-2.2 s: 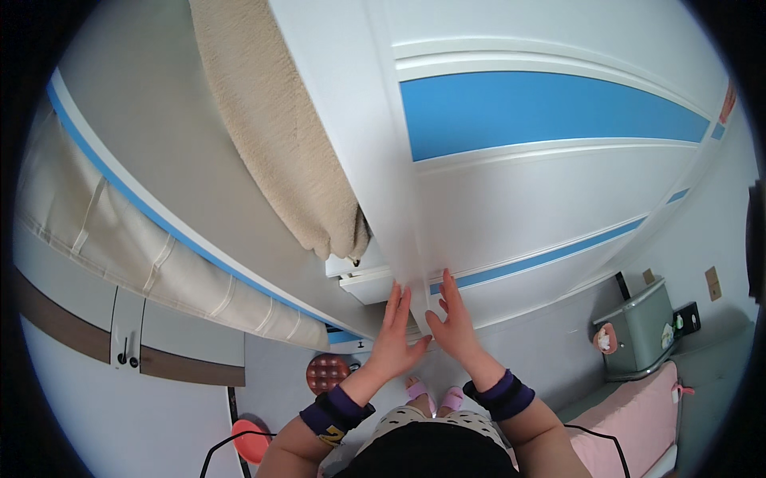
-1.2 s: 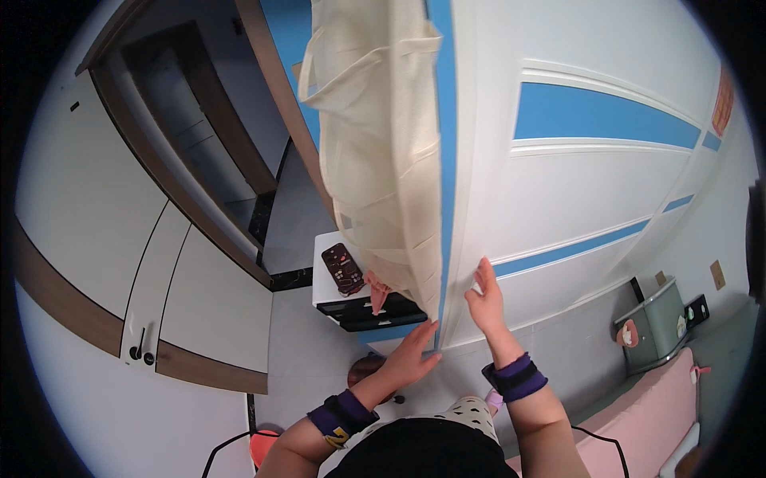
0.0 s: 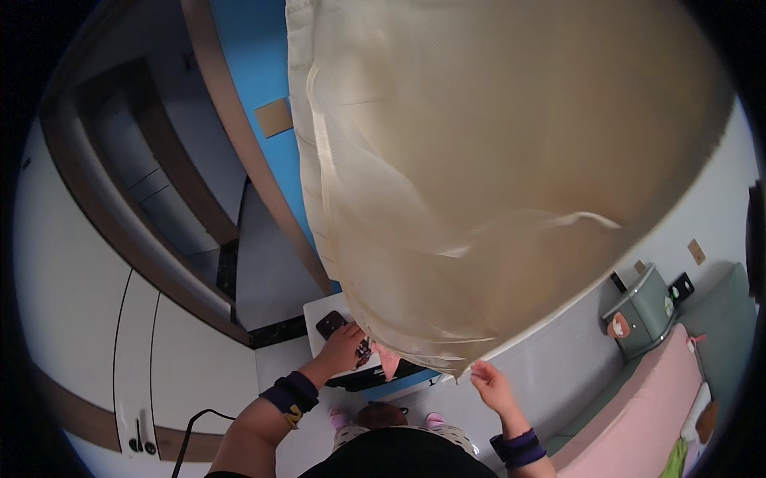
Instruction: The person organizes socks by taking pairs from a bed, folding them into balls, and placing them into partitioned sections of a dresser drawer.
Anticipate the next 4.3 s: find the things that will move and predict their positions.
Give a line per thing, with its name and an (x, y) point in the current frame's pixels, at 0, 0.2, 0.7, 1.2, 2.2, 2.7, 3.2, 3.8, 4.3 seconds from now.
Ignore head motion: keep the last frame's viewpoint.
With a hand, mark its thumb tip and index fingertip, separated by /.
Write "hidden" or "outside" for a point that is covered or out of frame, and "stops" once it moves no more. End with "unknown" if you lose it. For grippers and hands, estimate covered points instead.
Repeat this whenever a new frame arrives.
phone in dark patterned case: (343, 337) (348, 340) (352, 344) (353, 349) (282, 341) (283, 319) (284, 424) outside outside
left hand: (358, 350)/(368, 329) (351, 348)/(370, 331) (349, 358)/(372, 343) (337, 346)/(366, 336) (275, 333)/(299, 336) (276, 312)/(297, 320) (289, 406)/(298, 430) outside outside
right hand: (471, 382)/(475, 365) (440, 401)/(446, 390) (354, 398)/(364, 389) (354, 373)/(371, 348) (281, 363)/(305, 344) (279, 338)/(302, 327) (277, 420)/(301, 432) outside outside

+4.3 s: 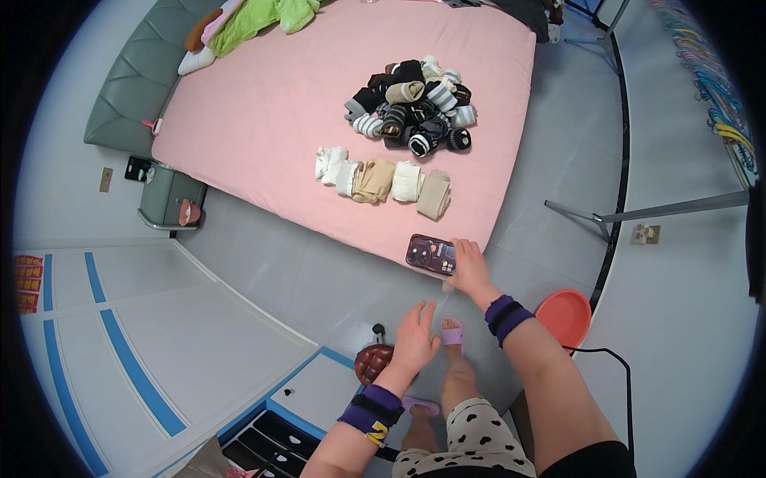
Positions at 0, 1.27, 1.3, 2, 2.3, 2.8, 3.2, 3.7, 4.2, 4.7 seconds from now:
cream hanging pocket organizer: (206, 464) (206, 464) (206, 464) (206, 464) outside hidden hidden (139, 477) (136, 406) (160, 258)
left hand: (433, 334)/(430, 300) (282, 465)/(256, 450) (270, 469)/(246, 457) outside outside outside outside outside (154, 475)/(152, 469) (126, 365)/(132, 360)
right hand: (453, 282)/(454, 250) (346, 421)/(336, 404) (336, 424)/(326, 408) outside outside outside outside outside (197, 403)/(202, 394) (276, 247)/(283, 251)

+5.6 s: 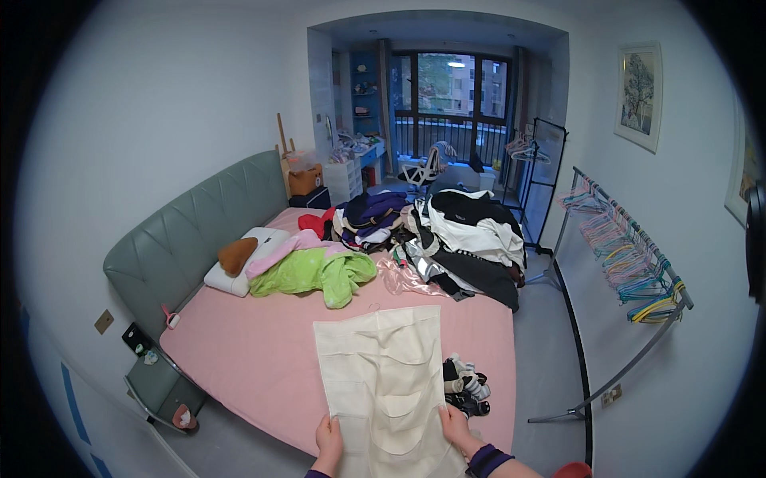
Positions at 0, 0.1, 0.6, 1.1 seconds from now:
cream hanging pocket organizer: (387, 400) (387, 399) (402, 419) (400, 443)
left hand: (336, 421)/(337, 417) (336, 418)/(334, 410) (373, 467)/(372, 459) outside
right hand: (441, 414)/(438, 411) (442, 411)/(439, 406) (448, 445)/(443, 442) outside

